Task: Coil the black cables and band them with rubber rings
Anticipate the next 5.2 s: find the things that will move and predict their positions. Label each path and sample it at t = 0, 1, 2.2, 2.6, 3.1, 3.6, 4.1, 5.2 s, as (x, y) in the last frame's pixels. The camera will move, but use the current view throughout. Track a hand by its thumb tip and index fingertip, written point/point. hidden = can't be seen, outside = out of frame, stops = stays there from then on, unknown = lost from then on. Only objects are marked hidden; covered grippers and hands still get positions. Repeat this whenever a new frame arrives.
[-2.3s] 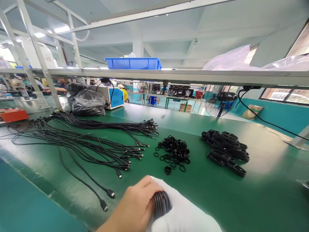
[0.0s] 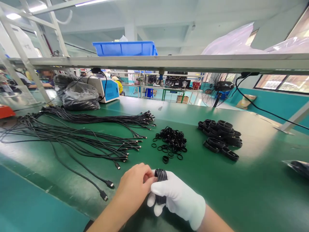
black cable: (161, 186) (158, 192) (159, 172) (158, 178) (160, 174) (170, 180) (169, 175) (156, 184)
black rubber ring: (165, 159) (164, 158) (151, 169) (160, 189) (153, 178) (158, 178) (163, 178) hidden
left hand: (151, 177)/(150, 184) (166, 153)/(164, 154) (146, 180)/(147, 184) (155, 193)/(163, 171) (149, 170)/(153, 178) unknown
right hand: (151, 189)/(146, 187) (156, 223)/(142, 199) (156, 180)/(155, 168) (149, 194)/(155, 158) (157, 194)/(154, 177) (169, 209)/(159, 175) (168, 192)/(156, 167) (150, 181)/(148, 177)

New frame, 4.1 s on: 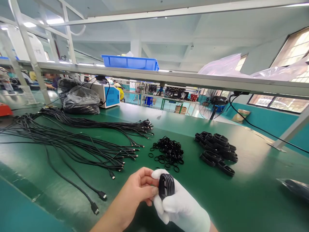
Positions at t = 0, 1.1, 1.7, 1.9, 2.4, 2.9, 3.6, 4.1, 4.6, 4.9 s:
black cable: (166, 188) (152, 197) (152, 186) (151, 187) (151, 191) (149, 192) (149, 196) (149, 192) (156, 191) (153, 193)
left hand: (158, 188)/(157, 178) (158, 181)/(152, 180) (151, 170)/(149, 176) (153, 185)/(149, 189) (154, 185)/(148, 192) (154, 193)/(147, 195) (142, 188)/(152, 183) (142, 183)/(151, 183) (143, 170)/(147, 168) (147, 177)/(154, 177)
right hand: (164, 206)/(154, 178) (147, 193)/(144, 189) (146, 205)/(145, 184) (146, 211)/(145, 186) (143, 215)/(146, 192) (145, 208)/(144, 193) (144, 217)/(141, 194) (144, 216)/(140, 188) (161, 191)/(145, 182) (152, 201)/(143, 186)

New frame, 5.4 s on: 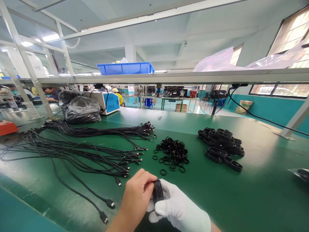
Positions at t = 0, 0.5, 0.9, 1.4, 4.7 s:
black cable: (158, 195) (160, 193) (162, 191) (158, 188) hidden
black cable: (70, 172) (70, 172) (70, 172) (70, 172) outside
left hand: (148, 182)/(157, 182) (152, 195)/(154, 199) (150, 190)/(155, 191) (154, 185)/(156, 176) (140, 214)/(146, 217)
right hand: (155, 213)/(147, 188) (157, 209)/(151, 192) (163, 199)/(152, 185) (155, 200)/(149, 187) unknown

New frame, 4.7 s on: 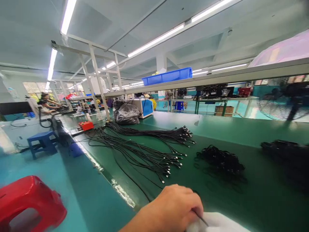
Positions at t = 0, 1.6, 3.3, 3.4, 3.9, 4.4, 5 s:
black cable: (199, 217) (265, 195) (281, 216) outside (285, 197) (268, 211) outside
left hand: (192, 210)/(199, 215) (208, 154)/(204, 156) (208, 181)/(206, 193) unknown

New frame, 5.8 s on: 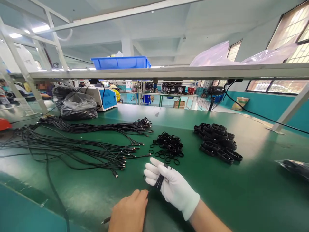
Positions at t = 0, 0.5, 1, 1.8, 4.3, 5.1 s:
black cable: (161, 179) (149, 210) (152, 206) (158, 191) (153, 194) (152, 193)
left hand: (139, 200)/(146, 200) (143, 204)/(139, 199) (142, 186)/(149, 191) (156, 187)/(154, 189) (145, 187)/(156, 188) (142, 187)/(150, 185)
right hand: (160, 165)/(153, 161) (144, 211)/(134, 211) (146, 198)/(133, 212) (159, 200)/(147, 214) unknown

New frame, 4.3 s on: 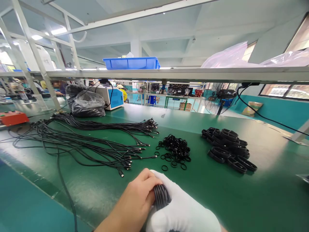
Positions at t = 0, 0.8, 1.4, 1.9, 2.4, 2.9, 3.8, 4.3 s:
black cable: (161, 197) (161, 197) (158, 199) (182, 171) (175, 175) (166, 179) (159, 187) (163, 182)
black rubber ring: (153, 180) (153, 180) (153, 180) (153, 180) (156, 178) (158, 182) (163, 201) (155, 185)
left hand: (154, 189)/(165, 192) (150, 189)/(158, 188) (146, 192)/(156, 193) (150, 169)/(151, 169) (155, 173)/(151, 180) (158, 181)/(156, 186) (159, 204)/(166, 183) (151, 178)/(155, 190)

